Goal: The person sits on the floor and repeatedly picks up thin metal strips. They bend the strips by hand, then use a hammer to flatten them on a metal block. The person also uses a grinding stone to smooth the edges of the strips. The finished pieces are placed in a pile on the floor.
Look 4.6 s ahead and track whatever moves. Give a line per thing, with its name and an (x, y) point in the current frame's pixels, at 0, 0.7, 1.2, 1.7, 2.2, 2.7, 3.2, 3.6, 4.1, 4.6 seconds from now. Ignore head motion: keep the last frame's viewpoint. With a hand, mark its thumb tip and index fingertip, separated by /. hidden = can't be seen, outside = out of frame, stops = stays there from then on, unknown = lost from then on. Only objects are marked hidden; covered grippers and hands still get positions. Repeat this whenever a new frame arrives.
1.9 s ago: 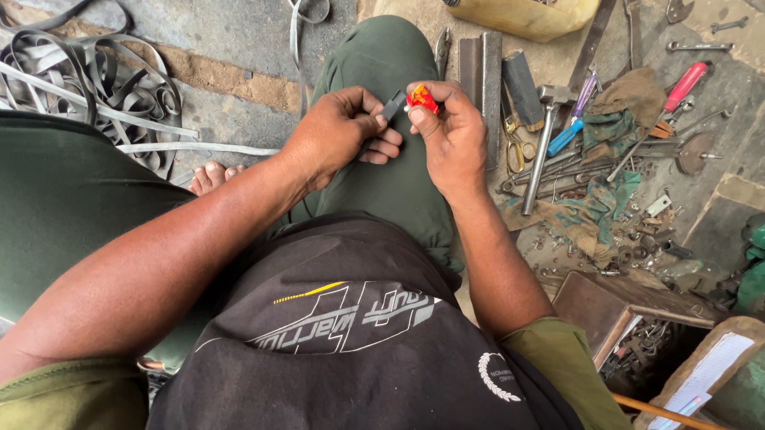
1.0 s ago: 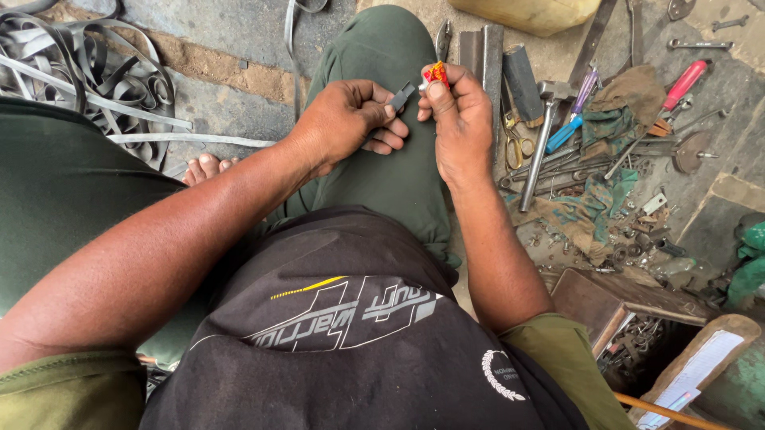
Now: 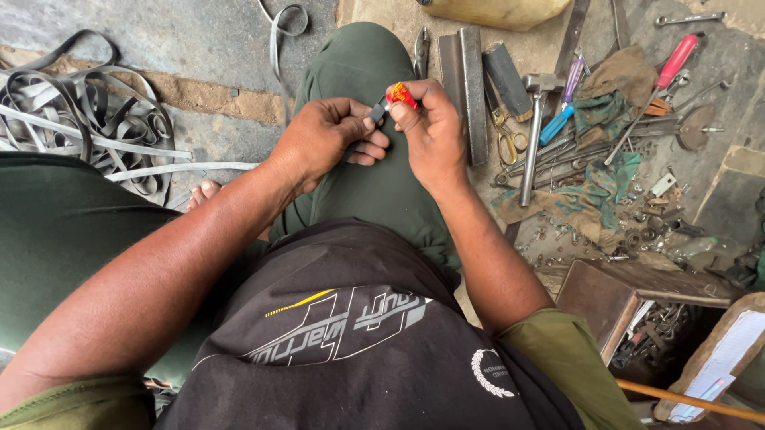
small red and yellow glue tube: (400, 96) (387, 98) (389, 97) (388, 98) (389, 97) (388, 97) (392, 95) (396, 94) (459, 165) (462, 229)
long dark grey rubber strip: (378, 111) (380, 115) (382, 115) (381, 116) (381, 115) (380, 116) (380, 115) (378, 115) (369, 115) (334, 96)
left hand: (370, 117)/(378, 122) (375, 114)/(387, 118) (376, 115)/(388, 118) (376, 115)/(387, 118) (375, 116)/(387, 120) (375, 116)/(387, 119) (374, 117)/(386, 117) (369, 118)/(383, 109) (358, 123)/(362, 119) (325, 108)/(326, 105)
right hand: (394, 102)/(394, 94) (391, 100)/(392, 93) (393, 99)/(391, 93) (393, 98)/(391, 93) (392, 98)/(392, 94) (391, 98)/(391, 95) (393, 96)/(393, 91) (395, 97)/(397, 88) (447, 165)/(454, 156) (491, 97)/(519, 78)

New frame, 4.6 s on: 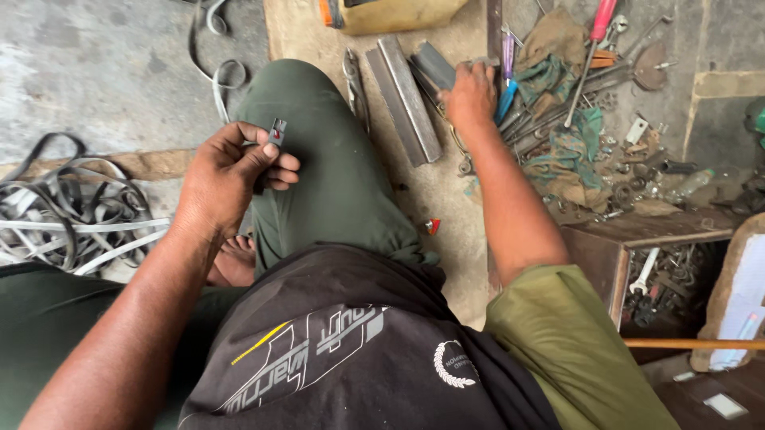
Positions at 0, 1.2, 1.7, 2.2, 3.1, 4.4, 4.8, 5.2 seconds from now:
long dark grey rubber strip: (276, 133) (333, 157) (332, 156) (331, 157) stops
flat grey sanding block: (438, 69) (324, 162) (324, 160) (326, 160) stops
left hand: (270, 146)/(271, 143) (329, 167)/(329, 142) (328, 165)/(330, 142) (327, 166)/(330, 141) (321, 171)/(327, 140) stops
right hand: (442, 93)/(461, 68) (371, 164)/(339, 152) (373, 156)/(338, 153) (375, 152)/(338, 148) (372, 153)/(338, 150) (370, 156)/(335, 156) (363, 159)/(333, 162) (373, 149)/(338, 148)

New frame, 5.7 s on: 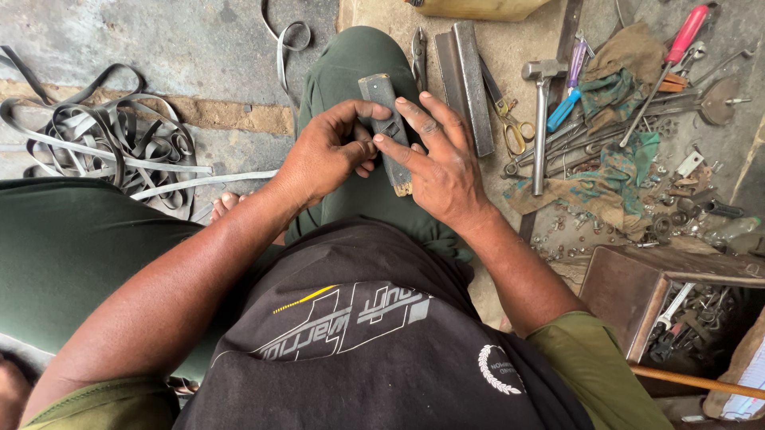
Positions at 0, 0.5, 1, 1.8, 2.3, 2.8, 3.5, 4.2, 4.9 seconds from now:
long dark grey rubber strip: (387, 131) (385, 136) (324, 90) (245, 42) (225, 19) (177, 11) (233, 20) outside outside
flat grey sanding block: (388, 134) (389, 132) (443, 85) (518, 106) stops
left hand: (373, 147)/(386, 114) (372, 147)/(387, 115) (314, 109)/(318, 82) (226, 39)/(217, 27) (198, 5)/(189, 2) outside (238, 17)/(231, 5) (256, 6)/outside (253, 5)/outside
right hand: (415, 148)/(379, 141) (439, 130)/(405, 115) (447, 131)/(495, 75) (256, 152)/(239, 123) (245, 138)/(226, 89) (220, 142)/(203, 82) (264, 156)/(244, 106) (266, 149)/(256, 88) (282, 125)/(271, 87)

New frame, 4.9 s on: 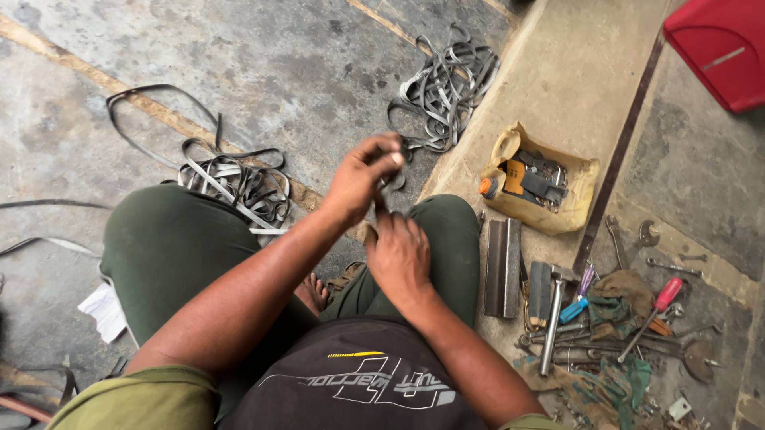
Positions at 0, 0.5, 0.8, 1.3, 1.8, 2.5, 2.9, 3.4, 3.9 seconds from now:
long dark grey rubber strip: (404, 152) (357, 150) (366, 165) (362, 168) (363, 173) (370, 175) (344, 171) stops
left hand: (396, 158)/(395, 149) (353, 144)/(348, 132) (362, 155)/(357, 146) (360, 159)/(356, 151) (361, 166)/(359, 156) (363, 176)/(361, 165) (339, 162)/(341, 152) (336, 164)/(335, 161) (338, 167)/(338, 164)
right hand: (372, 229)/(380, 203) (492, 275)/(507, 257) (469, 278)/(507, 257) (470, 296)/(498, 274) (480, 299)/(502, 278) (464, 296)/(497, 273) (459, 286)/(489, 263) (461, 265)/(491, 243) (475, 280)/(486, 267)

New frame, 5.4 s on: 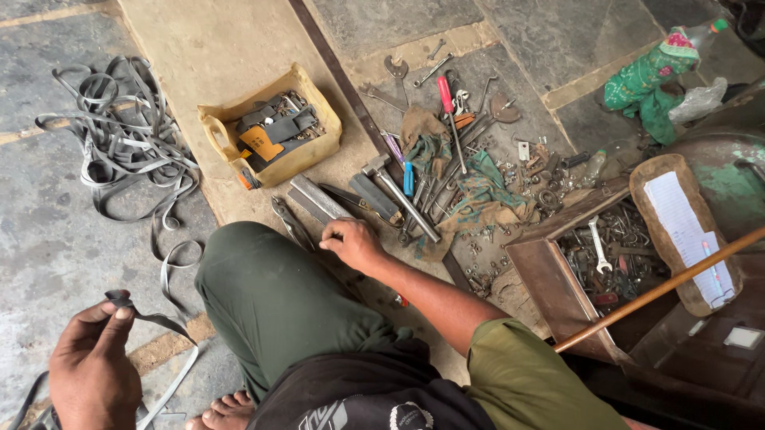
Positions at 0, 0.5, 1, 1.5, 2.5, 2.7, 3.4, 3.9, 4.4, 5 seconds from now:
long dark grey rubber strip: (134, 311) (134, 313) (134, 313) (135, 312) (133, 304) (138, 306) (129, 306) (116, 305) (88, 309) (122, 302)
left hand: (124, 313)/(118, 309) (123, 315)/(118, 310) (122, 313)/(118, 308) (122, 313)/(118, 308) (127, 309)/(120, 303) (131, 310)/(123, 304) (114, 310)/(103, 307) (99, 309)/(83, 307) (63, 325)/(47, 325) (104, 313)/(87, 318)
right hand: (324, 241)/(330, 238) (321, 230)/(329, 230) (323, 235)/(320, 234) (318, 225)/(334, 232) outside (385, 406)/(398, 398) (229, 295)/(229, 283) (170, 360)/(152, 351) (142, 406)/(101, 352) (168, 364)/(136, 344)

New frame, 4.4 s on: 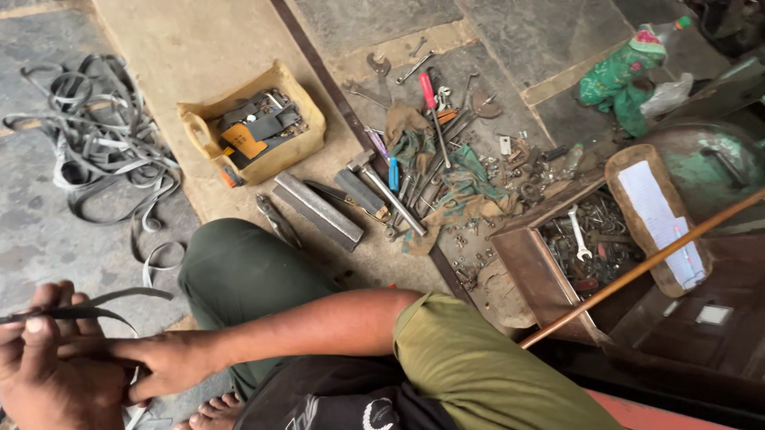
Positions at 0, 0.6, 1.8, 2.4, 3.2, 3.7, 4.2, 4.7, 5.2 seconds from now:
long dark grey rubber strip: (66, 313) (102, 305) (63, 332) (138, 294) (186, 289) (196, 277) (187, 306) (160, 328) (164, 344)
left hand: (39, 330)/(21, 330) (83, 317)/(65, 322) (33, 342)/(12, 342) (135, 305)/(133, 302) (180, 298)/(182, 297) (187, 296)/(183, 291) (175, 325)/(161, 324) (157, 351)/(147, 351) (156, 365)/(151, 364)
right hand: (126, 411)/(80, 357) (153, 368)/(118, 349) (176, 386)/(161, 375) (232, 241)/(223, 251) (233, 228)/(251, 249) (215, 269)/(198, 266) (196, 311)/(179, 303) (174, 334)/(159, 320) (170, 349)/(161, 338)

